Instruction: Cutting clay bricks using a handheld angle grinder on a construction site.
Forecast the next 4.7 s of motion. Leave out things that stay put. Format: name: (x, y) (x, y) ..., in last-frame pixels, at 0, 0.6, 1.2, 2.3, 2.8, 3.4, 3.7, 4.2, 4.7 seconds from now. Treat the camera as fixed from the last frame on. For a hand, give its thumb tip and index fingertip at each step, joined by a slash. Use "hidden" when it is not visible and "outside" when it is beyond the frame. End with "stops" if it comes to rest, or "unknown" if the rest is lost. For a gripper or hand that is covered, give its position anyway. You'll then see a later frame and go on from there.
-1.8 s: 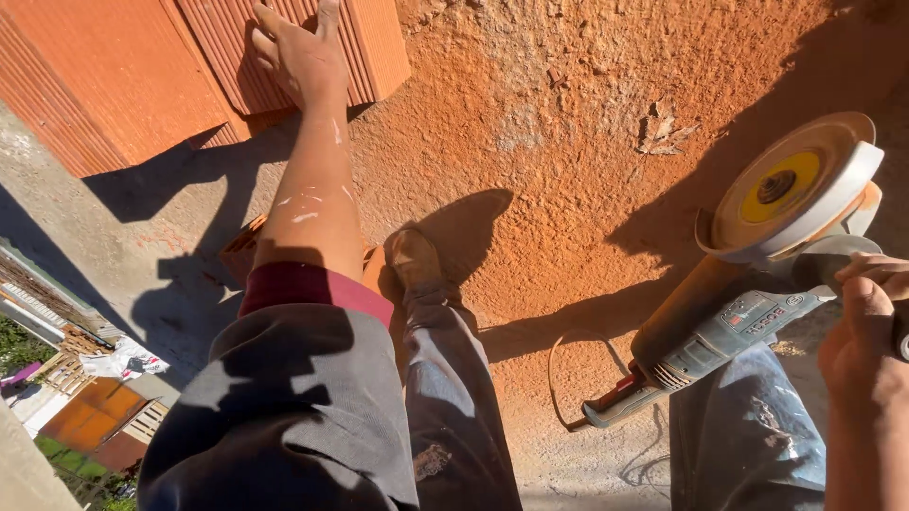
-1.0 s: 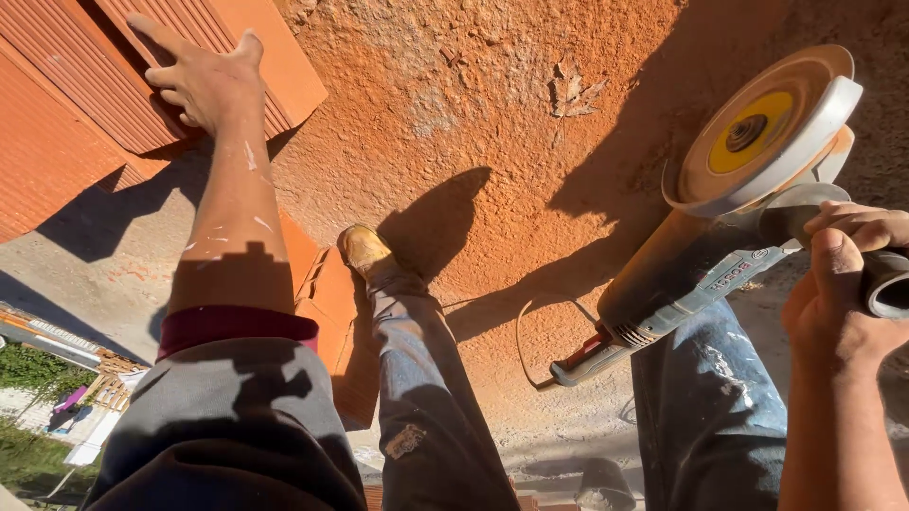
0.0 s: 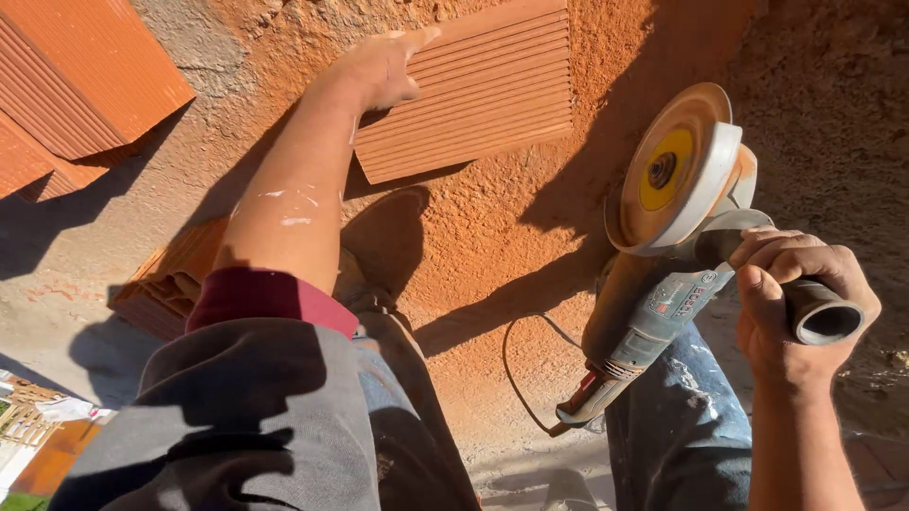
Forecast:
blue angle grinder: (660, 277) (562, 287) (510, 287) (502, 284) (508, 276) (509, 269) (510, 270) (507, 269) (501, 266)
ribbed orange clay brick: (466, 88) (415, 130) stops
left hand: (416, 94)/(438, 27) (580, 400)/(557, 361) (569, 378)/(548, 358) (559, 376)/(546, 361) (564, 368)/(551, 356) (564, 362)/(549, 352) (559, 359)/(544, 347) (559, 363)/(545, 353) (553, 359)/(538, 349)
right hand: (745, 263)/(773, 283) (585, 277)/(610, 282) (489, 255)/(502, 257) (485, 228)/(499, 229) (487, 219)/(501, 224) (497, 213)/(511, 213) (497, 207)/(509, 209) (494, 211)/(505, 213) (495, 199)/(507, 200)

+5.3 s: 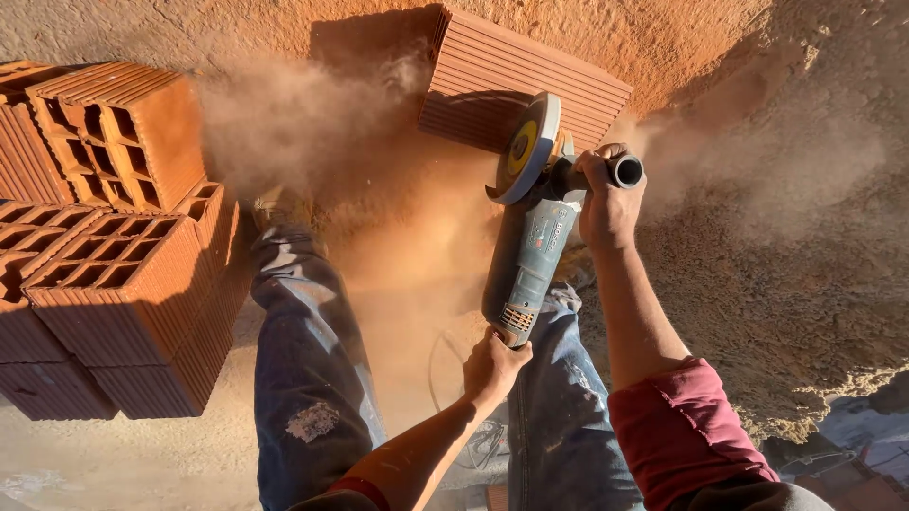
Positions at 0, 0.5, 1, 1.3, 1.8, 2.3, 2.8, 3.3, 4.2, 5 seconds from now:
blue angle grinder: (537, 231) (524, 242) (540, 229) (539, 228) (536, 219) (540, 212) (551, 202) (550, 190) (494, 304) (659, 339)
left hand: (529, 343)/(503, 332) (524, 357)/(502, 348) (536, 336)/(515, 326) (537, 343)/(511, 332) (535, 340)/(510, 330) (536, 334)/(510, 326) (541, 322)/(516, 307) (546, 320)/(530, 307) (503, 419)/(483, 412) (493, 272)/(487, 238)
right hand: (589, 157)/(596, 163) (565, 174)/(573, 179) (595, 155)/(607, 158) (590, 153)/(601, 155) (589, 144)/(599, 148) (598, 135)/(607, 143) (615, 110)/(624, 117) (602, 103)/(607, 118) (522, 246)/(525, 246) (747, 358)/(755, 365)

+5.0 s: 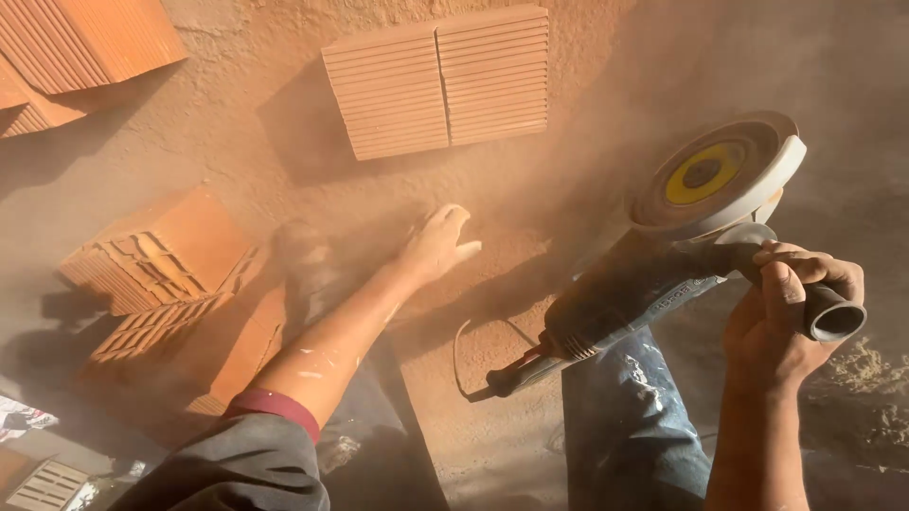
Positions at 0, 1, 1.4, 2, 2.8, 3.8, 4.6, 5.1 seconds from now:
blue angle grinder: (656, 273) (663, 225) (622, 240) (526, 286) (490, 280) (483, 273) (480, 264) (471, 259)
ribbed orange clay brick: (439, 82) (451, 148) (429, 105) (437, 134) stops
left hand: (477, 245)/(464, 212) (443, 196)/(449, 118) (428, 167)/(424, 88) (541, 393)/(527, 362) (528, 386)/(512, 371) (527, 376)/(511, 364) (524, 370)/(512, 362) (523, 367)/(508, 359)
right hand: (780, 267)/(797, 273) (769, 215)/(793, 229) (705, 234)/(733, 243) (540, 272)/(563, 275) (494, 226)/(502, 226) (483, 210)/(498, 211) (479, 197)/(490, 196) (464, 188)/(478, 187)

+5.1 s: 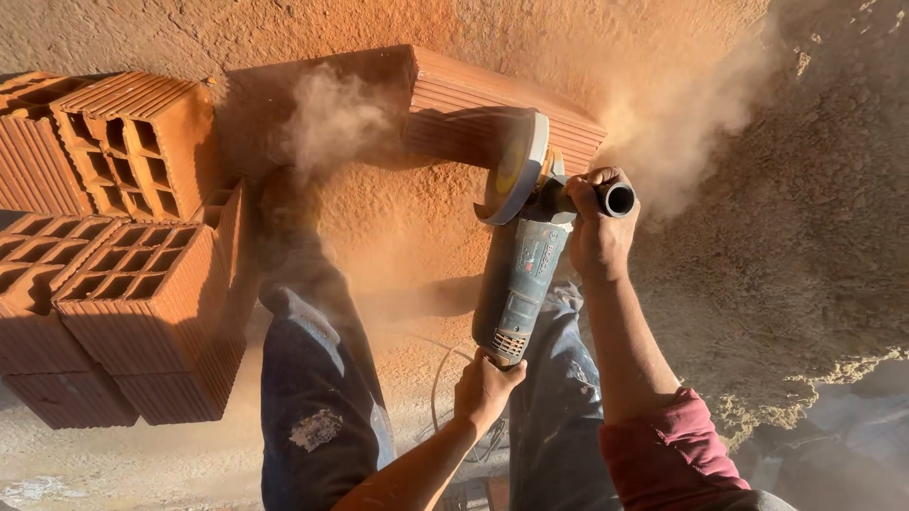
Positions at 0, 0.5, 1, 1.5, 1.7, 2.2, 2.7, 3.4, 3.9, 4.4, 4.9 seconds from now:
blue angle grinder: (524, 251) (534, 248) (534, 228) (510, 295) (510, 316) (654, 346) (719, 321) (715, 296) (697, 294) (650, 295) (550, 310)
ribbed orange clay brick: (500, 114) (500, 114) (500, 114) (500, 114) (500, 114) (500, 114) (528, 134) (499, 170) (497, 172) (525, 171) (525, 171)
left hand: (525, 364)/(501, 354) (532, 360)/(505, 347) (533, 351)/(506, 345) (511, 410)/(492, 404) (510, 424)/(494, 419) (514, 420)/(499, 395) (521, 168)/(532, 125) (466, 133)/(407, 91) (447, 122)/(404, 122) (484, 264)/(451, 248) (536, 413)/(526, 401)
right hand: (578, 184)/(590, 188) (590, 177)/(604, 180) (592, 159)/(605, 164) (543, 237)/(554, 243) (541, 262)/(553, 271) (711, 344)/(722, 351) (794, 346)/(800, 359) (788, 310)/(798, 326) (771, 300)/(786, 311) (703, 284)/(721, 293) (606, 276)/(625, 280)

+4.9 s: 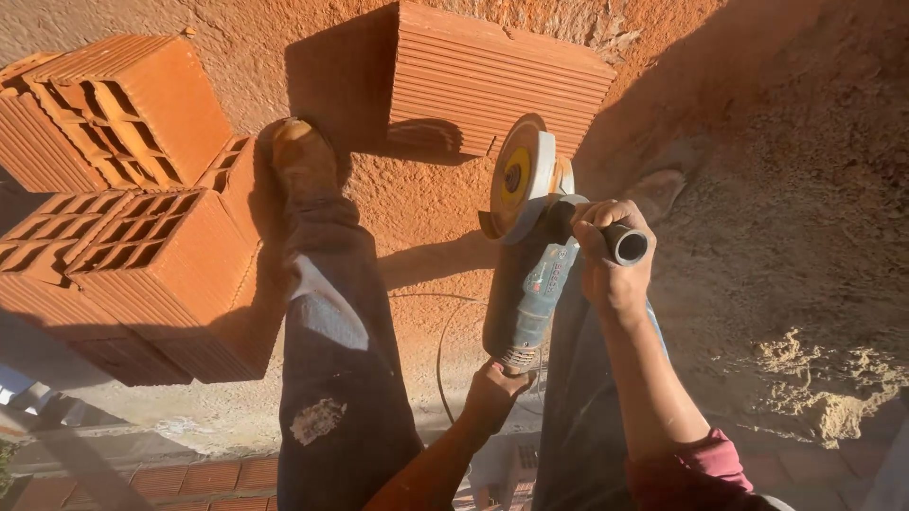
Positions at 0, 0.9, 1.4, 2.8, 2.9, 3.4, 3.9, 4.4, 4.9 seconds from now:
blue angle grinder: (533, 270) (519, 279) (515, 276) (526, 247) (526, 248) (527, 242) (535, 223) (535, 218) (531, 241)
left hand: (533, 377)/(527, 362) (529, 389)/(512, 374) (526, 383)/(506, 370) (539, 359)/(521, 344) (539, 360)/(521, 345) (541, 354)/(519, 348) (546, 339)/(523, 331) (549, 339)/(524, 327) (546, 362)/(530, 345)
right hand: (580, 232)/(603, 235) (555, 230)/(569, 231) (548, 228)/(559, 228) (559, 187)/(576, 190) (560, 185)/(574, 186) (560, 175)/(573, 178) (574, 145)/(592, 146) (572, 141)/(576, 147) (559, 175)/(569, 179)

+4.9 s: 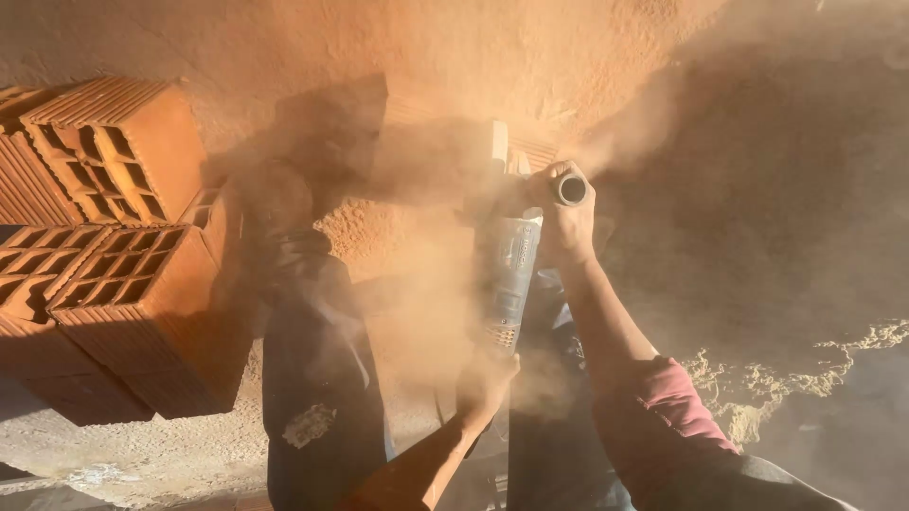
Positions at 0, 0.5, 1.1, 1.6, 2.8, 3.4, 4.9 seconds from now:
blue angle grinder: (508, 247) (623, 269) (696, 217) (698, 215) (679, 219) (565, 249) (524, 212)
ribbed orange clay brick: (462, 153) (462, 153) (481, 111) (471, 150) (490, 46) (505, 72) (505, 72)
left hand: (520, 364)/(503, 353) (555, 373)/(530, 369) (509, 140)/(503, 101) (465, 172)/(482, 129) (481, 100)/(525, 24) (533, 352)/(517, 336) (526, 318)/(498, 315)
right hand: (536, 183)/(543, 188) (729, 250)/(748, 252) (785, 210)/(794, 222) (780, 208)/(794, 217) (746, 216)/(760, 226) (642, 218)/(665, 226) (567, 144)/(582, 142)

